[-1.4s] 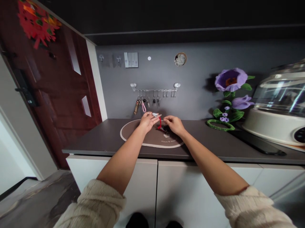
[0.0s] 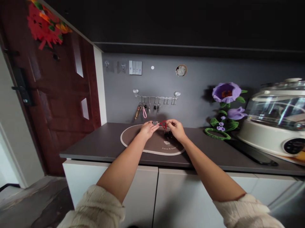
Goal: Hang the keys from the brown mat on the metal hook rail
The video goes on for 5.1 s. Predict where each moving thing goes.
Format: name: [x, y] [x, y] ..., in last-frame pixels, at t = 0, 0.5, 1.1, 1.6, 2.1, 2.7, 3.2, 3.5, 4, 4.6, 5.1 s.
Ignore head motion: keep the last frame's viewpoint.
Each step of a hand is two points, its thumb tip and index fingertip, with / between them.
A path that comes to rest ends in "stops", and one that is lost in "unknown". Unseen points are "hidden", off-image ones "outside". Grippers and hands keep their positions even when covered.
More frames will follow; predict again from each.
keys with red strap: [162, 124] [165, 120] [166, 112] [166, 108] [165, 110] stops
left hand: [153, 122]/[151, 122] [160, 126]/[160, 126] [159, 125]/[159, 130] [159, 126]/[160, 130] [159, 125]/[160, 130] [159, 126]/[159, 131] [162, 130]/[163, 131] [164, 132]/[166, 132] [167, 132]/[166, 133] [163, 130]/[164, 132] [163, 126]/[163, 127]
right hand: [167, 122]/[166, 123] [167, 113]/[167, 115] [168, 103]/[168, 104] [168, 101]/[166, 102] [167, 103]/[165, 104] [168, 102]/[167, 104] [169, 120]/[168, 120] [171, 128]/[169, 128] [172, 129]/[170, 128] [171, 129]/[169, 128] [168, 129]/[167, 128]

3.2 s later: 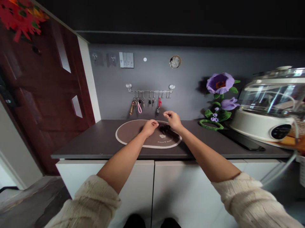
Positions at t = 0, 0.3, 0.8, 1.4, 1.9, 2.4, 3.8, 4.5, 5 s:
black keys with brown strap: [168, 132] [168, 132] [168, 132] [168, 131] [165, 130] [163, 126] [162, 125] [165, 112] [165, 104]
left hand: [158, 124]/[159, 125] [160, 126]/[162, 126] [162, 126]/[162, 127] [159, 124]/[160, 126] [158, 120]/[159, 121] [158, 117]/[157, 118] [159, 121]/[161, 117] [158, 121]/[159, 123] [157, 122]/[159, 123]
right hand: [165, 114]/[163, 114] [167, 122]/[165, 121] [168, 123]/[166, 122] [167, 123]/[165, 122] [163, 123]/[162, 122] [162, 121]/[161, 121] [166, 116]/[165, 118] [168, 105]/[168, 107] [166, 97]/[166, 98]

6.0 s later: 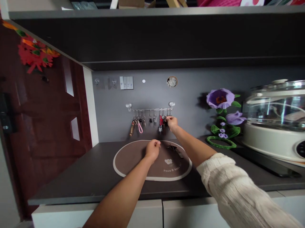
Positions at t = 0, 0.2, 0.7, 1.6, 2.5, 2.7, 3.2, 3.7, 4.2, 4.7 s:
metal keys on large ring: [173, 148] [173, 148] [173, 148] [173, 148] [170, 148] [168, 150] [167, 151] [166, 149] [168, 145] [170, 130]
left hand: [159, 142]/[161, 144] [160, 143]/[162, 145] [161, 144]/[163, 145] [161, 146]/[162, 147] [162, 146]/[163, 146] [163, 146]/[164, 145] [164, 146]/[165, 147] [164, 144]/[163, 145] [163, 142]/[163, 144] [162, 143]/[162, 146]
right hand: [166, 117]/[165, 119] [166, 118]/[165, 119] [169, 122]/[168, 122] [172, 147]/[172, 147] [172, 145]/[170, 147] [172, 144]/[170, 146] [169, 144]/[167, 147] [167, 146]/[167, 147] [170, 140]/[170, 141] [171, 124]/[171, 126]

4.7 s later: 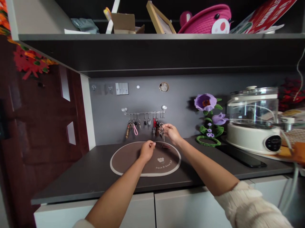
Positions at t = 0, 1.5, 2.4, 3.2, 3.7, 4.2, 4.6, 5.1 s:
metal keys on large ring: [162, 131] [162, 126] stops
key with red tag: [165, 148] [165, 148] [165, 148] [162, 150] [159, 150] [157, 148] [158, 148] [157, 151]
right hand: [162, 126]/[163, 127] [162, 120]/[163, 121] [163, 132]/[162, 132] [164, 148]/[163, 146] [162, 143]/[161, 144] [160, 141]/[158, 142] [161, 140]/[159, 139] [158, 144]/[158, 144]

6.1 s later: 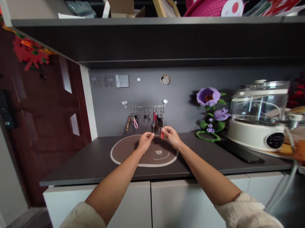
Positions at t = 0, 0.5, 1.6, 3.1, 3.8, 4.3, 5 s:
keys with red strap: [155, 119] [155, 119] [155, 119] [155, 119] [155, 119] [155, 117] [157, 108]
black keys with brown strap: [158, 121] [158, 121] [158, 121] [158, 121] [158, 121] [159, 117] [161, 103]
metal keys on large ring: [161, 119] [161, 119] [161, 119] [161, 119] [161, 119] [162, 116] [163, 103]
key with red tag: [162, 134] [169, 117] [166, 118] [163, 117] [163, 117] hidden hidden
keys with pink loop: [135, 122] [135, 122] [135, 122] [135, 122] [135, 122] [135, 117] [134, 111]
keys with wooden charm: [128, 124] [128, 124] [128, 124] [128, 124] [128, 124] [131, 118] hidden
small dark key bunch: [139, 118] [139, 118] [139, 118] [139, 118] [139, 118] [138, 116] [136, 109]
left hand: [155, 134]/[154, 136] [152, 137]/[153, 139] [153, 137]/[153, 139] [140, 154]/[128, 129] [139, 120]/[127, 116] [139, 117]/[133, 117] [138, 112]/[133, 108]
right hand: [162, 129]/[163, 131] [169, 114]/[168, 114] [166, 114]/[166, 114] [156, 148]/[165, 127] [156, 119]/[170, 113] [155, 117]/[166, 113] [157, 105]/[163, 100]

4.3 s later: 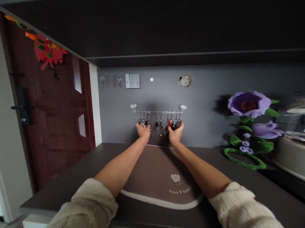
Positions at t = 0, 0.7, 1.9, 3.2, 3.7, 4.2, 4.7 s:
keys with red strap: [169, 125] [173, 115] [164, 155] [164, 155] hidden hidden hidden
black keys with brown strap: [174, 126] [178, 110] hidden [173, 164] stops
metal keys on large ring: [178, 125] [181, 109] hidden hidden hidden hidden hidden
keys with pink loop: [144, 125] [144, 118] hidden [130, 168] stops
keys with wooden charm: [140, 124] hidden hidden [136, 158] stops
small dark key bunch: [148, 124] [146, 115] hidden [144, 167] stops
left hand: [149, 125]/[142, 123] [149, 118]/[143, 113] unknown
right hand: [169, 126]/[182, 121] [173, 112]/[180, 105] [155, 125]/[161, 124] [159, 143]/[160, 144] [179, 135]/[181, 155] [175, 133]/[176, 153] [146, 146]/[147, 144]

